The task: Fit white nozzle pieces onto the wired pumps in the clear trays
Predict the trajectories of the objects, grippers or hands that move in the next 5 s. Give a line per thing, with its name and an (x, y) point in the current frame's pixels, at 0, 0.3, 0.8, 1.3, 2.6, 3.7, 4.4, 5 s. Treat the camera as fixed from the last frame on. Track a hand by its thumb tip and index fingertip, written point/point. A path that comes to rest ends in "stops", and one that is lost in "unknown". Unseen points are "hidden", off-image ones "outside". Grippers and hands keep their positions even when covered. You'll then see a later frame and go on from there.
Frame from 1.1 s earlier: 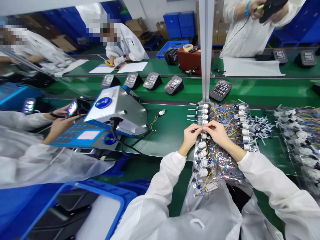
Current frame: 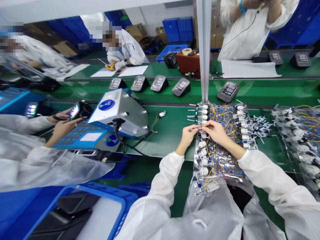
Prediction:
white pump with yellow and blue wires: (205, 123) (204, 123) (201, 110) (196, 118) (204, 111) (204, 109) (203, 106) (190, 101)
left hand: (197, 127)/(199, 128) (195, 122)/(195, 120) (190, 103)/(192, 102) (189, 109)/(190, 111) (207, 100)/(205, 108) (207, 106)/(203, 110) (209, 105)/(209, 105) (185, 86)/(193, 94)
right hand: (203, 127)/(204, 127) (209, 128)/(207, 130) (224, 115)/(217, 108) (217, 111)/(213, 109) (210, 110)/(210, 112) (211, 109)/(212, 111) (217, 101)/(215, 106) (242, 94)/(240, 95)

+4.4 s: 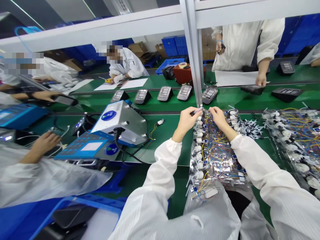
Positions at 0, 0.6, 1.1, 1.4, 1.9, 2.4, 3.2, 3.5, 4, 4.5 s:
white pump with yellow and blue wires: (197, 113) (183, 108) (199, 121) (197, 125) (197, 127) (197, 129) (198, 126) stops
left hand: (202, 111)/(202, 112) (178, 96)/(186, 103) (189, 114)/(195, 117) (188, 118)/(192, 120) (194, 128)/(193, 123) (194, 135)/(197, 131) (193, 118)/(191, 117) (194, 119)/(195, 119) (197, 122)/(197, 123) (197, 122)/(198, 124)
right hand: (209, 108)/(209, 112) (228, 101)/(227, 101) (255, 91)/(256, 94) (246, 97)/(247, 98) (249, 102)/(255, 97) (246, 101)/(250, 98) (198, 110)/(203, 113) (196, 120)/(200, 120) (198, 120)/(199, 119) (197, 121)/(198, 122)

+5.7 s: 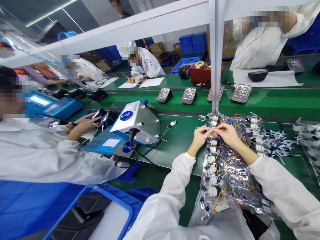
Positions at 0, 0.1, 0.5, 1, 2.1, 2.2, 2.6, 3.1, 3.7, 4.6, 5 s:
white pump with yellow and blue wires: (214, 134) (214, 134) (214, 135) (214, 141) (213, 139) (213, 135) stops
white pump with yellow and blue wires: (214, 123) (214, 123) (214, 123) (214, 123) hidden hidden (211, 127) (206, 114) (196, 116) (192, 96) (150, 74)
left hand: (213, 130)/(212, 131) (213, 130)/(212, 131) (213, 130)/(212, 131) (208, 142)/(208, 140) (208, 146)/(209, 140) (204, 143)/(206, 139) (209, 127)/(207, 125) (196, 109)/(198, 108) (183, 104)/(188, 107) (183, 75)/(186, 86) (123, 54)/(134, 63)
right hand: (213, 130)/(216, 130) (213, 130)/(216, 130) (212, 130)/(215, 130) (215, 120)/(218, 119) (214, 136)/(212, 135) (215, 137)/(211, 133) (227, 122)/(222, 121) (228, 126)/(224, 120) (233, 119)/(234, 116) (232, 118)/(227, 114) (233, 115)/(228, 113)

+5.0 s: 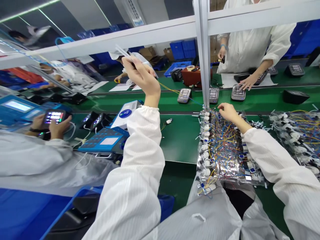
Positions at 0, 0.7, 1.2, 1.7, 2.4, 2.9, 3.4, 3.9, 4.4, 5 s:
white pump with yellow and blue wires: (151, 75) (152, 78) (193, 115) (196, 115) (197, 114) (186, 108) (186, 108) (163, 107) (192, 101) (200, 117)
left hand: (129, 58)/(139, 66) (120, 56)/(139, 61) (203, 115)/(200, 113) (204, 113)/(204, 111) (205, 112)/(203, 111) (194, 102)/(192, 101) (195, 103)/(193, 101) (157, 89)/(157, 90) (191, 87)/(195, 88) (194, 115)/(198, 118)
right hand: (221, 110)/(217, 108) (202, 117)/(200, 115) (204, 115)/(205, 113) (206, 113)/(205, 114) (206, 113)/(207, 113) (209, 110)/(211, 110) (212, 109)/(213, 107) (227, 104)/(229, 100) (211, 92)/(212, 98) (282, 17)/(266, 41)

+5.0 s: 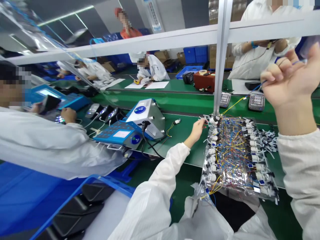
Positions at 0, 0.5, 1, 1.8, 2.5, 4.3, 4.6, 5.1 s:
white pump with yellow and blue wires: (210, 121) (216, 117) (223, 113) (210, 133) (178, 122) (211, 120) stops
left hand: (203, 118)/(207, 122) (209, 129)/(209, 126) (217, 133)/(217, 134) (208, 142)/(216, 131) (161, 119)/(164, 121) (207, 118)/(207, 121) (211, 124)/(211, 125) (208, 120)/(209, 119)

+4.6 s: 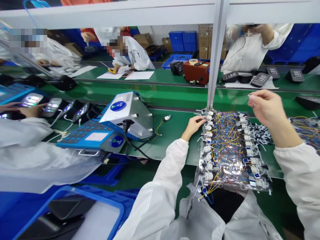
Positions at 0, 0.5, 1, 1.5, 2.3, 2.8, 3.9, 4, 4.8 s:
left hand: (206, 120)/(205, 121) (203, 115)/(204, 114) (204, 116)/(206, 118) (199, 114)/(201, 114) (202, 119)/(205, 113) (204, 118)/(201, 119) (204, 118)/(206, 116) (204, 117)/(205, 115) (205, 117)/(199, 109)
right hand: (248, 98)/(252, 96) (204, 113)/(205, 112) (206, 114)/(206, 114) (211, 111)/(212, 110) (210, 112)/(210, 112) (209, 112)/(209, 113) (206, 116)/(206, 116) stops

